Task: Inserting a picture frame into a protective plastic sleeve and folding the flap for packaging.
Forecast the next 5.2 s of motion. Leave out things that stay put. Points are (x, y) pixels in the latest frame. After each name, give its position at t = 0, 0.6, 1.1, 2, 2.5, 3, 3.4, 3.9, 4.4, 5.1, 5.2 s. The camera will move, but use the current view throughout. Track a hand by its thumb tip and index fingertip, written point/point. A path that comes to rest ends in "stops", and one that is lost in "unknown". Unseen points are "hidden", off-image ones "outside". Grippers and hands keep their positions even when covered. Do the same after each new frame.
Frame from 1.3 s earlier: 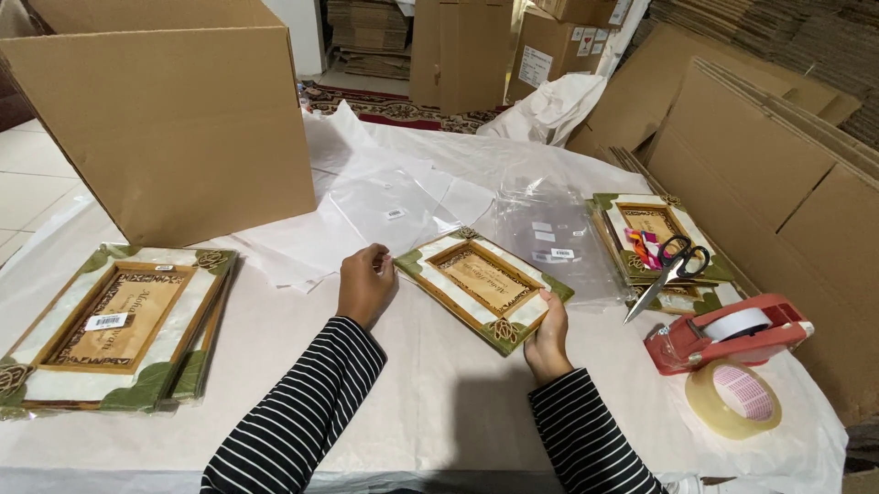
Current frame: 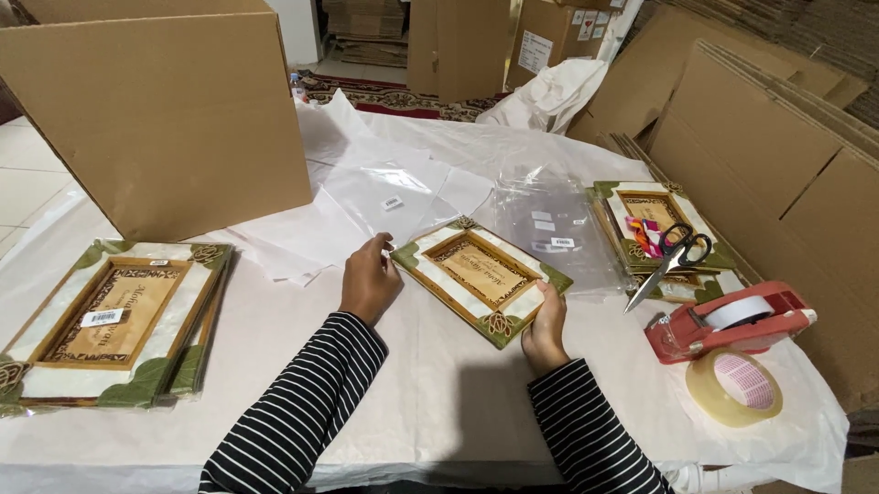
green and white picture frame: (481, 273) (480, 273) (479, 272) (478, 270) (473, 268) (470, 261) (462, 250) (433, 246) (437, 260) (458, 280) (458, 281)
clear plastic sleeve with barcode label: (390, 200) (390, 202) (389, 201) (389, 198) (388, 194) (387, 188) (376, 169) (392, 129) (374, 110) (420, 109) (432, 96)
left hand: (387, 261)/(391, 239) (387, 265)/(391, 239) (388, 264)/(392, 237) (384, 261)/(381, 241) (383, 258)/(383, 243) (386, 251)/(384, 237) (370, 221)/(379, 228) (346, 204)/(352, 192) (362, 215)/(367, 202) (395, 235)/(400, 217) (401, 237)/(404, 217)
right hand: (534, 276)/(536, 282) (536, 276)/(541, 283) (536, 279)/(541, 282) (534, 278)/(541, 280) (530, 280)/(537, 282) (523, 276)/(532, 273) (518, 278)/(529, 263) (471, 291)/(466, 296) (479, 296)/(497, 294) (538, 161)/(533, 143) (547, 168)/(545, 143)

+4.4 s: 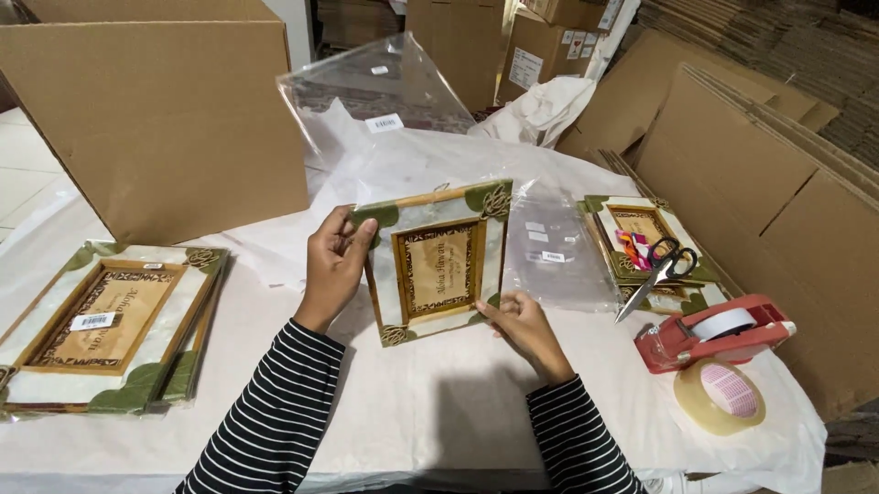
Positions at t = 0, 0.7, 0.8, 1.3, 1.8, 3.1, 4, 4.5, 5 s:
green and white picture frame: (439, 268) (462, 288) stops
clear plastic sleeve with barcode label: (385, 121) (429, 121) (442, 109) (467, 93) (477, 100) (486, 112) (483, 120) stops
left hand: (369, 222)/(374, 210) (402, 242)/(407, 225) (408, 244)/(411, 225) (411, 240)/(415, 219) (415, 243)/(418, 219) (411, 250)/(415, 225) (409, 258)/(415, 242) (408, 259)/(412, 248) (422, 254)/(405, 261)
right hand: (478, 304)/(495, 302) (541, 174)/(536, 157) (551, 182)/(548, 157) (565, 195)/(565, 168) (570, 202)/(568, 183) (573, 204)/(572, 205) (567, 211)/(567, 214) (561, 217)/(562, 221) (557, 224)/(558, 214)

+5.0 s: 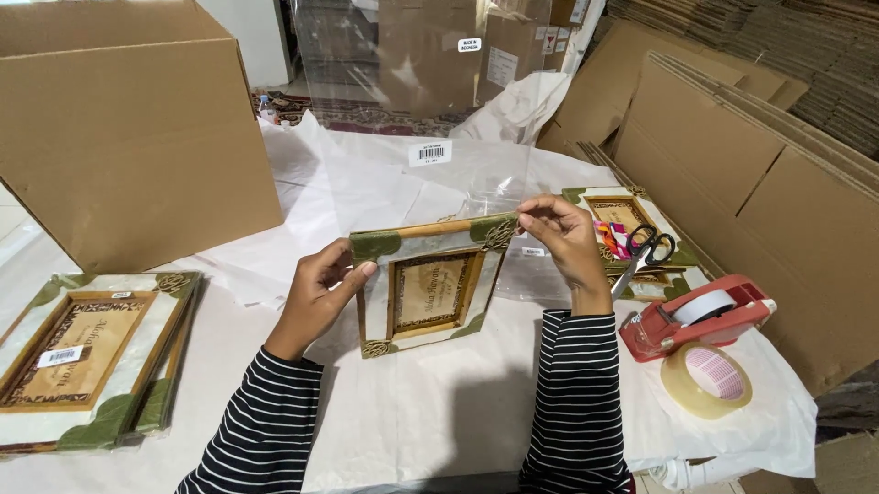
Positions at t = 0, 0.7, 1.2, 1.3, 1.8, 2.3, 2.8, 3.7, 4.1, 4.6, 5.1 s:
clear plastic sleeve with barcode label: (430, 122) (434, 122) (443, 129) (443, 130) (438, 127) (438, 128) (438, 127) (445, 133) (446, 136) (442, 134) (436, 130)
left hand: (379, 260)/(364, 269) (374, 252)/(371, 265) (370, 260)/(378, 247) (375, 253)/(380, 252) (377, 248)/(371, 261) (367, 258)/(354, 222) stops
right hand: (519, 219)/(520, 209) (526, 206)/(518, 207) (529, 214)/(524, 217) (528, 214)/(524, 219) (520, 226)/(524, 209) (519, 231)/(528, 218) (521, 229)/(510, 234) (523, 268)/(518, 249) (526, 263)/(518, 256) (529, 259)/(518, 254) (522, 249)/(515, 253)

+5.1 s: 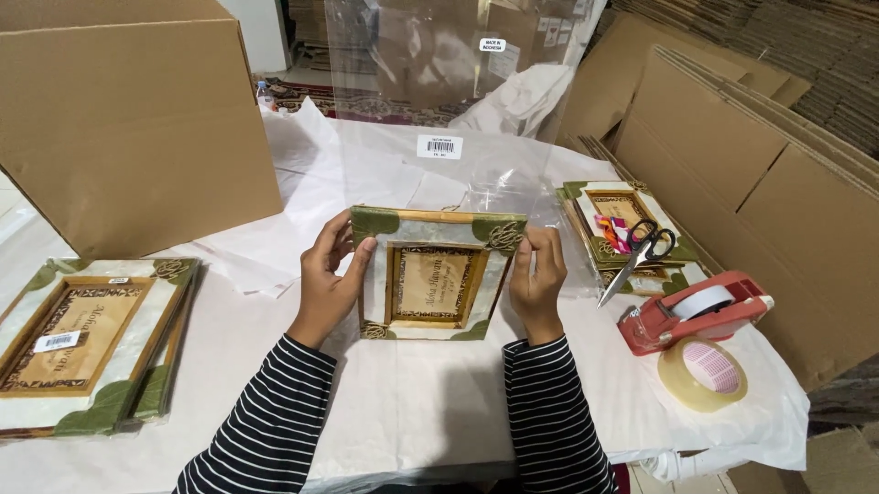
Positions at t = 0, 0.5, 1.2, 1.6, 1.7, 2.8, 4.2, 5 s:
clear plastic sleeve with barcode label: (445, 118) (449, 117) (450, 118) (450, 117) (449, 119) (454, 124) (458, 134) (459, 139)
right hand: (529, 242)/(521, 245) (505, 253)/(519, 244) (476, 249)/(474, 242) (483, 246)/(485, 242) (480, 245)/(481, 242) (412, 254)/(414, 244) (482, 243)/(493, 214) (472, 260)/(491, 221)

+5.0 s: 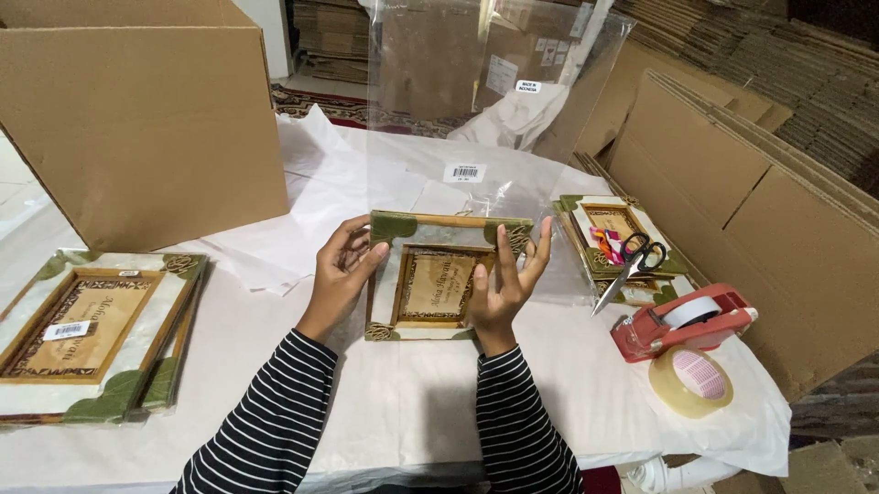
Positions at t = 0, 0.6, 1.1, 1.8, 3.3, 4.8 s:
left hand: (385, 245)/(377, 213) (378, 243)/(385, 224) (377, 245)/(390, 219) (365, 239)/(393, 210) (381, 234)/(395, 224) (383, 250)/(395, 243)
right hand: (480, 261)/(499, 225) (506, 246)/(520, 213) (517, 256)/(469, 204) (526, 247)/(464, 206) (528, 232)/(509, 246) (521, 261)/(506, 272)

